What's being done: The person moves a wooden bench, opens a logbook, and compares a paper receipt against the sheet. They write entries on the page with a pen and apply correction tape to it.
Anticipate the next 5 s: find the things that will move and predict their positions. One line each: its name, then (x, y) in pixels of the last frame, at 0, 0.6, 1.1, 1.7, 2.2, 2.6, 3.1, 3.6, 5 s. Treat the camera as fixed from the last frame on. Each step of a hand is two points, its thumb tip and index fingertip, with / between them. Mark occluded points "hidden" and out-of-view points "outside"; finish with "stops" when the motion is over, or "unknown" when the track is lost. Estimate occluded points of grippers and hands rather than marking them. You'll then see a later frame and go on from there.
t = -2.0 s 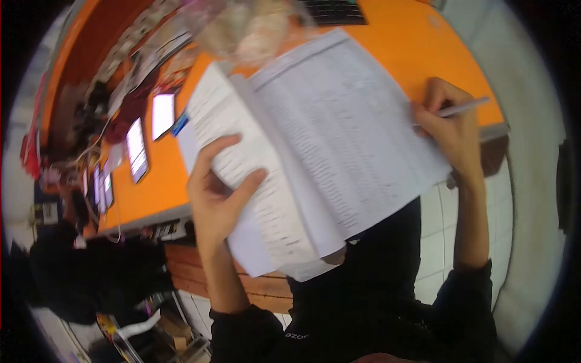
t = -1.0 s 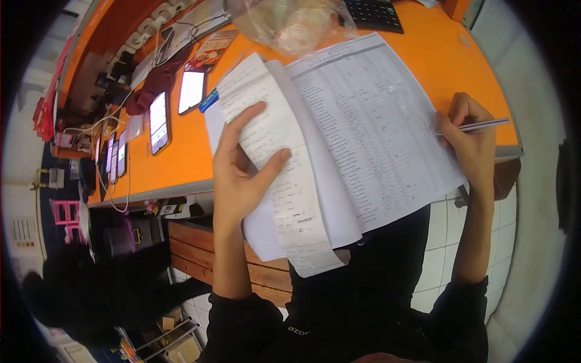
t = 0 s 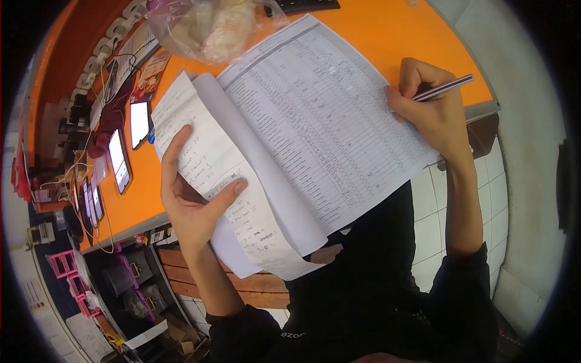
striped ballpoint pen: (432, 93) (433, 93) (436, 105) (432, 112) (446, 131) (397, 214) (389, 205) (416, 179) (431, 147)
long handwritten paper receipt: (227, 180) (225, 179) (225, 172) (222, 169) (223, 166) (223, 161) (222, 160) (221, 166) (225, 165)
logbook of printed table sheets: (301, 136) (301, 135) (300, 131) (301, 126) (296, 128) (281, 127) (286, 124) (297, 123) (281, 133)
right hand: (391, 94)/(410, 103) (390, 93)/(408, 102) (388, 91)/(407, 95) (392, 96)/(412, 108) (410, 105)/(416, 114) (340, 199)/(345, 180) (345, 181)/(343, 167) (385, 152)/(383, 140) (399, 123)/(398, 123)

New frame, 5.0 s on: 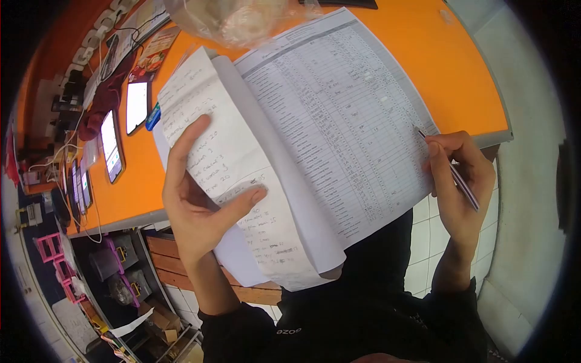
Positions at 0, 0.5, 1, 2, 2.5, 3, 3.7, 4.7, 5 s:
striped ballpoint pen: (451, 170) (465, 164) (428, 90) hidden hidden hidden (422, 85) stops
long handwritten paper receipt: (243, 171) (240, 179) (240, 193) (224, 205) (223, 205) (222, 206) (237, 195) (236, 181) (240, 173)
blue correction pen: (153, 117) (153, 117) (153, 117) (153, 117) (151, 116) (154, 114) (437, 20) (466, 97) (455, 99)
logbook of printed table sheets: (313, 141) (310, 153) (292, 171) (279, 186) (279, 187) (279, 189) (311, 171) (337, 146) (337, 138)
left hand: (262, 193)/(209, 118) (250, 185)/(206, 118) (249, 197)/(204, 125) (242, 204)/(142, 116) unknown
right hand: (434, 147)/(432, 146) (452, 137)/(447, 134) (442, 88)/(424, 76) (139, 70)/(132, 62) (176, 94)/(169, 85) (177, 93)/(175, 86) outside (454, 97)/(440, 85) (441, 105)/(430, 97)

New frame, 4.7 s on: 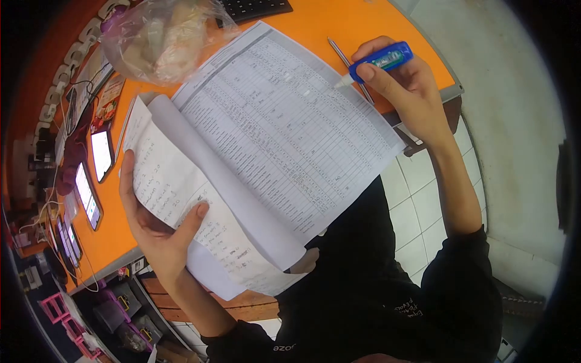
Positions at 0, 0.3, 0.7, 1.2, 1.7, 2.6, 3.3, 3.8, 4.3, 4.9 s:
blue correction pen: (378, 63) (370, 69) stops
logbook of printed table sheets: (268, 150) (268, 142) (269, 141) (269, 140) (270, 140) (251, 148) (266, 142) (235, 160) (221, 173) (219, 174)
left hand: (205, 205)/(131, 152) (203, 203)/(128, 152) (205, 203)/(128, 152) (205, 202)/(129, 151) (206, 202)/(130, 151) (205, 206)/(131, 151) (204, 205)/(131, 153) (203, 205)/(131, 152) (201, 212)/(113, 155) (179, 197)/(114, 156)
right hand: (365, 68)/(356, 62) (357, 81)/(349, 77) (352, 85)/(347, 79) (353, 86)/(349, 81) (352, 86)/(348, 80) (350, 82)/(349, 78) (357, 78)/(351, 71) (358, 74)/(355, 73) stops

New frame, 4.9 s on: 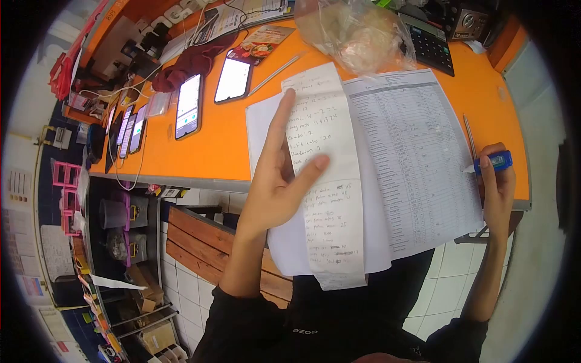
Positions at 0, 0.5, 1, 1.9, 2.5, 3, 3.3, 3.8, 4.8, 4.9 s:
striped ballpoint pen: (471, 145) (471, 145) (471, 145) (471, 145) (471, 145) (483, 141) (479, 155) (477, 154) (482, 151) (482, 151)
long handwritten paper receipt: (328, 174) (324, 168) (326, 168) (328, 167) (330, 165) (331, 163) (331, 162) (330, 159) (331, 164) (332, 167)
blue correction pen: (491, 162) (491, 163) (492, 162) (496, 163) (505, 147) (504, 142) (502, 140) (502, 140) (510, 144) (505, 131)
logbook of printed table sheets: (379, 171) (378, 169) (382, 166) (406, 167) (407, 167) (408, 167) (407, 166) (402, 165) stops
left hand: (326, 166)/(286, 92) (326, 161)/(267, 89) (327, 163)/(286, 90) (333, 159)/(302, 102) unknown
right hand: (483, 157)/(481, 158) (483, 158)/(481, 158) (484, 158)/(481, 157) (486, 163)/(482, 159) (503, 150)/(509, 148) (487, 158)/(490, 159) (485, 165)/(488, 162) (481, 166)/(483, 163) (509, 152)/(512, 141) (512, 148)/(512, 135)

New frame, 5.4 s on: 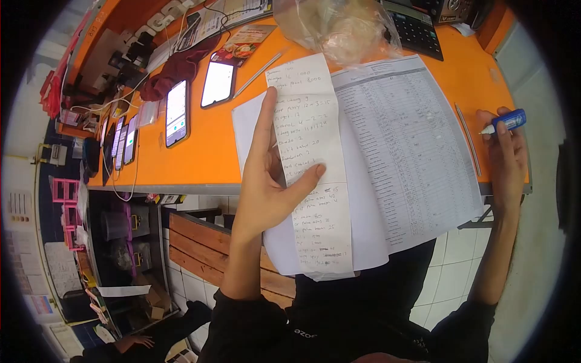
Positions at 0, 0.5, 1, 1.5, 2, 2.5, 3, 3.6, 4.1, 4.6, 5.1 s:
striped ballpoint pen: (469, 138) (469, 138) (469, 138) (469, 138) (469, 138) (469, 138) (469, 138) (469, 138) (484, 142) (499, 159) (505, 148)
long handwritten paper receipt: (313, 165) (314, 165) (317, 165) (323, 162) (325, 159) stops
blue correction pen: (506, 122) (499, 128) (491, 132) (482, 135) (480, 135) (480, 135) (479, 136) (485, 111) stops
logbook of printed table sheets: (370, 162) (370, 160) (379, 160) (399, 156) stops
left hand: (320, 168)/(275, 90) (322, 170)/(299, 103) (323, 171)/(296, 103) (330, 169)/(292, 102) (333, 170)/(290, 101) (333, 170)/(292, 101) (335, 170)/(291, 102) (333, 170)/(294, 102) (330, 171)/(293, 103) (332, 170)/(292, 102) (335, 170)/(292, 101)
right hand: (500, 122)/(491, 112) (489, 124)/(485, 117) (476, 128)/(474, 129) (471, 141)/(468, 137) (469, 142)/(466, 137) (469, 141)/(468, 139) (469, 143)/(466, 136) (490, 129)/(497, 125) (489, 155)/(490, 150) (468, 145)/(475, 152) (504, 132)/(502, 111)

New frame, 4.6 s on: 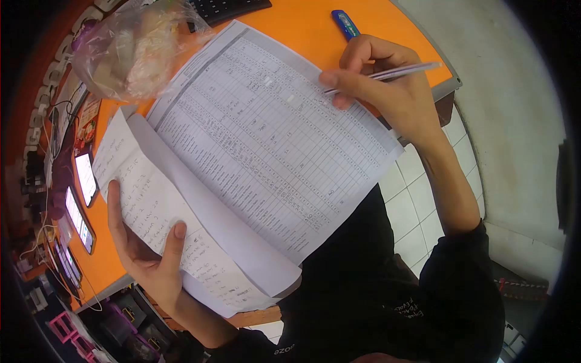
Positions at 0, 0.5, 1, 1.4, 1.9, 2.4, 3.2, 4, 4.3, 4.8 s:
striped ballpoint pen: (383, 76) (378, 57) (380, 40) (385, 81) (379, 83) (379, 80) (344, 88) (375, 96) (379, 103) (395, 73)
long handwritten paper receipt: (172, 215) (172, 214) (172, 214) (171, 214) (169, 214) (170, 213) (166, 213) (170, 231) (174, 240) (174, 245)
logbook of printed table sheets: (249, 156) (251, 155) (252, 155) (252, 153) (253, 151) (252, 152) (229, 168) (223, 191) (216, 207) (211, 220)
left hand: (180, 222)/(112, 184) (181, 221)/(112, 184) (180, 221)/(111, 184) (181, 222)/(111, 184) (182, 221)/(110, 185) (183, 221)/(111, 184) (179, 220)/(115, 182) (143, 242)/(119, 183) (132, 249)/(120, 185) (133, 250)/(118, 187)
right hand: (327, 86)/(345, 86) (365, 36)/(360, 12) (370, 51)/(343, 62) (334, 91)/(360, 97) (336, 90)/(365, 98) (339, 87)/(368, 95) (335, 83)/(361, 91) (328, 75)/(356, 85) (331, 66)/(359, 83) (352, 46)/(350, 32)

